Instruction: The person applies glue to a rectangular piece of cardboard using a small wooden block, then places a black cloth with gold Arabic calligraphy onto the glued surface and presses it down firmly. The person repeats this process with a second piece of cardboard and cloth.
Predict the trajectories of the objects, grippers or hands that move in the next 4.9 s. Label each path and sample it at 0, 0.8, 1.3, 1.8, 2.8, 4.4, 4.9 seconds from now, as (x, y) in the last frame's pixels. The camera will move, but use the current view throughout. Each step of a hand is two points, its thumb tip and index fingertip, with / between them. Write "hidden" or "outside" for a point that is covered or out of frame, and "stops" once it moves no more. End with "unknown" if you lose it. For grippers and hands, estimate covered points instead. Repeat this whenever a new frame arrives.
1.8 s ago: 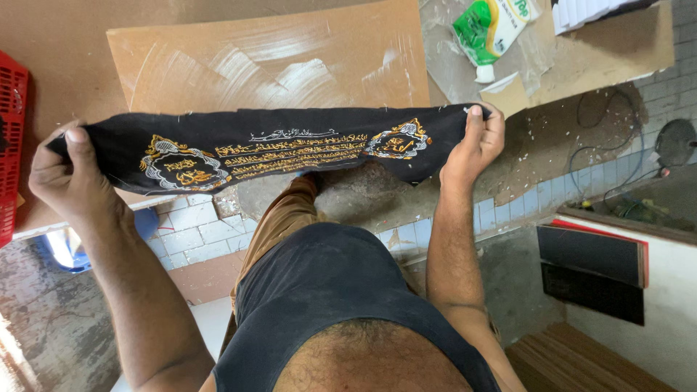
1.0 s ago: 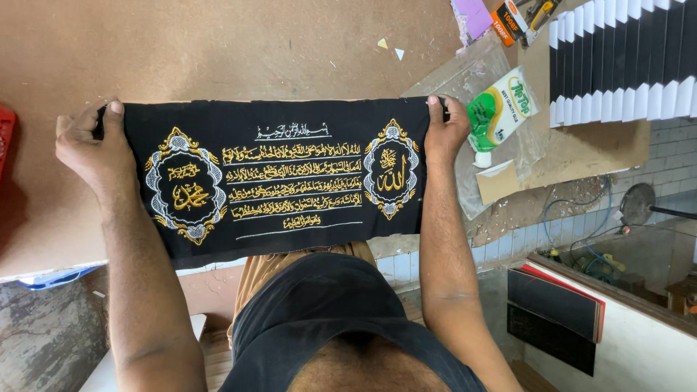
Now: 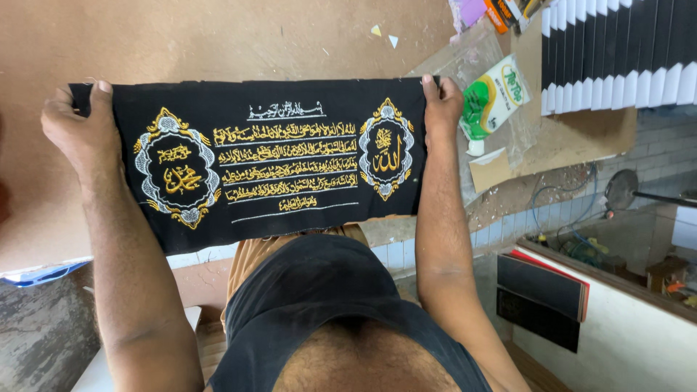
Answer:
black cloth with gold Arabic calligraphy: (272, 160) (282, 181) (284, 183) (312, 175) (273, 171) (280, 168) (285, 176)
left hand: (101, 97)/(97, 90) (122, 214)/(142, 199) (116, 212)/(136, 195) (117, 168)/(100, 169) (204, 167)/(131, 118) (222, 158)/(147, 116) unknown
right hand: (425, 74)/(433, 94) (432, 192)/(430, 189) (436, 192)/(431, 194) (441, 152)/(437, 158) (360, 145)/(398, 93) (315, 186)/(356, 133) (449, 183)/(430, 175)

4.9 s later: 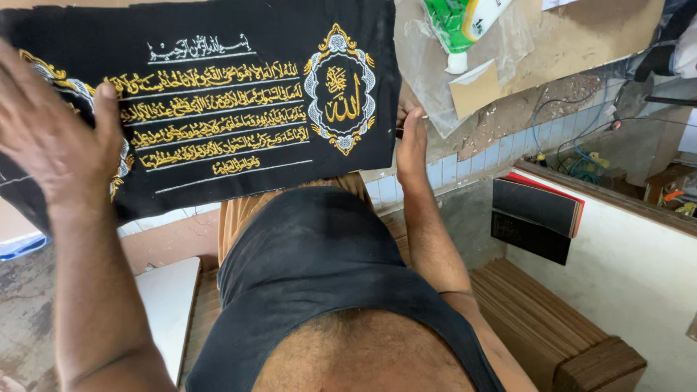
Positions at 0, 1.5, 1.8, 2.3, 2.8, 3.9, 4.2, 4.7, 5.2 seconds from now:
black cloth with gold Arabic calligraphy: (207, 109) (215, 109) (213, 112) (194, 122) (195, 127) (197, 95) (201, 89) (208, 92) (206, 100)
right hand: (415, 109)/(396, 100) (384, 20)/(360, 26) (377, 19)/(355, 32) (365, 16)/(342, 26) (372, 13)/(353, 21) (295, 79)/(346, 20) (301, 74)/(353, 17) (131, 143)/(170, 45) (251, 48)/outside

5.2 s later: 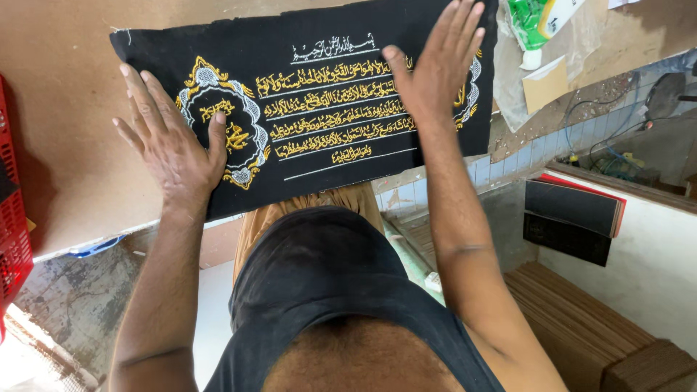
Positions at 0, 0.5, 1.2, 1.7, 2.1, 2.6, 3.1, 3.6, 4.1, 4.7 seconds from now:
black cloth with gold Arabic calligraphy: (327, 107) (337, 108) (337, 93) (340, 93) (345, 97) (342, 94) (339, 97) (324, 97) (329, 102) (339, 90)
left hand: (220, 114)/(143, 80) (223, 129)/(148, 85) (241, 81)/(162, 35) (261, 82)/(165, 43) (261, 94)/(162, 48) (296, 105)/(226, 40) (102, 54)/(113, 58) (77, 37)/(111, 45) (121, 35)/(159, 41) (175, 152)/(207, 144)
right hand: (369, 57)/(440, 4) (400, 108)/(467, 61) (434, 28)/outside (395, 61)/outside (433, 34)/outside (433, 28)/outside (414, 39)/outside (213, 125)/(251, 48) (183, 127)/(196, 46) (186, 122)/(183, 56)

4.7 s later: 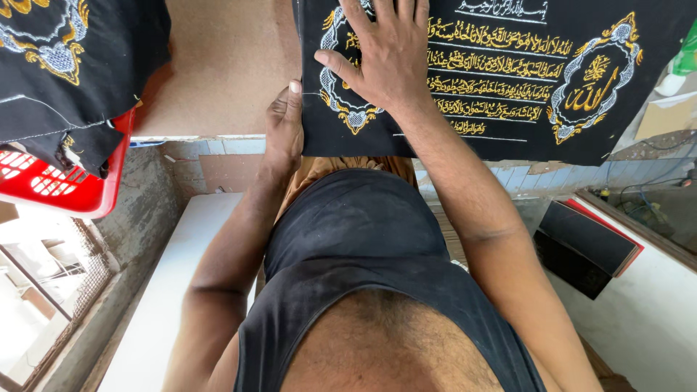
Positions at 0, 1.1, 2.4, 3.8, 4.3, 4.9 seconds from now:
black cloth with gold Arabic calligraphy: (485, 68) (486, 84) (504, 94) (508, 104) (543, 110) (558, 114)
left hand: (294, 84)/(319, 85) (308, 94)/(322, 94) (650, 79)/(642, 20) (613, 62)/(584, 1) (644, 63)/(655, 25) (632, 60)/(663, 31)
right hand: (320, 57)/outside (409, 71)/outside (664, 29)/(627, 47) outside (690, 57)/(654, 60) (682, 135)/outside

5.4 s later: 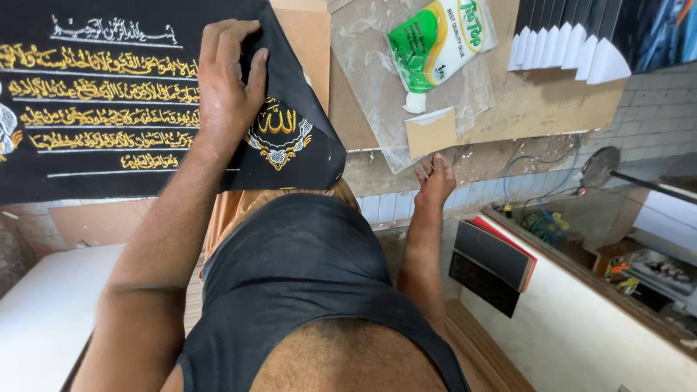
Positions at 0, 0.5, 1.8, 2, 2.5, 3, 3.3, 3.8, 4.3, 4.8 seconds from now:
black cloth with gold Arabic calligraphy: (136, 103) (138, 105) (107, 142) (109, 144) (111, 138) (139, 133) (129, 142) (104, 117) (103, 118) (111, 124)
small wooden spreader block: (431, 133) (467, 138) (281, 62) (305, 69) (332, 80) (398, 165) (397, 148) stops
left hand: (258, 53)/(250, 30) (249, 55)/(250, 43) (228, 69)/(221, 53) (229, 68)/(226, 54) (240, 71)/(234, 56) (300, 51)/(290, 36) (306, 38)/(303, 35) (283, 103)/(253, 26) (276, 105)/(247, 21) (278, 109)/(282, 40)
right hand: (436, 152)/(434, 152) (456, 146)/(460, 146) (314, 54)/(287, 56) (341, 61)/(315, 60) (370, 80)/(343, 75) (408, 174)/(412, 166) (419, 180)/(424, 180) (326, 39)/(331, 56) (317, 30)/(320, 49) (315, 36)/(313, 41)

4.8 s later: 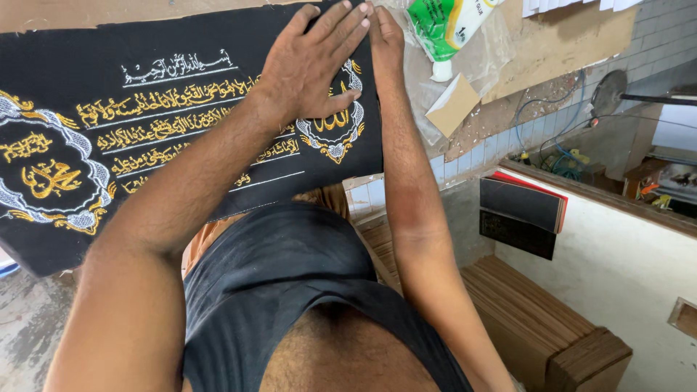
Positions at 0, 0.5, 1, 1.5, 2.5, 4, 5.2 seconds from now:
black cloth with gold Arabic calligraphy: (196, 136) (204, 131) (197, 134) (184, 142) (193, 132) (144, 144) outside
left hand: (355, 90)/(357, 19) (354, 94)/(362, 21) (359, 89)/(356, 11) (273, 116)/(218, 31) (63, 110)/outside (131, 222)/(115, 217) outside
right hand: (369, 11)/(364, 17) (312, 120)/(373, 61) (336, 151)/(391, 97) (299, 92)/(339, 19) (303, 83)/(356, 24) (385, 207)/(386, 198) (426, 193)/(429, 194)

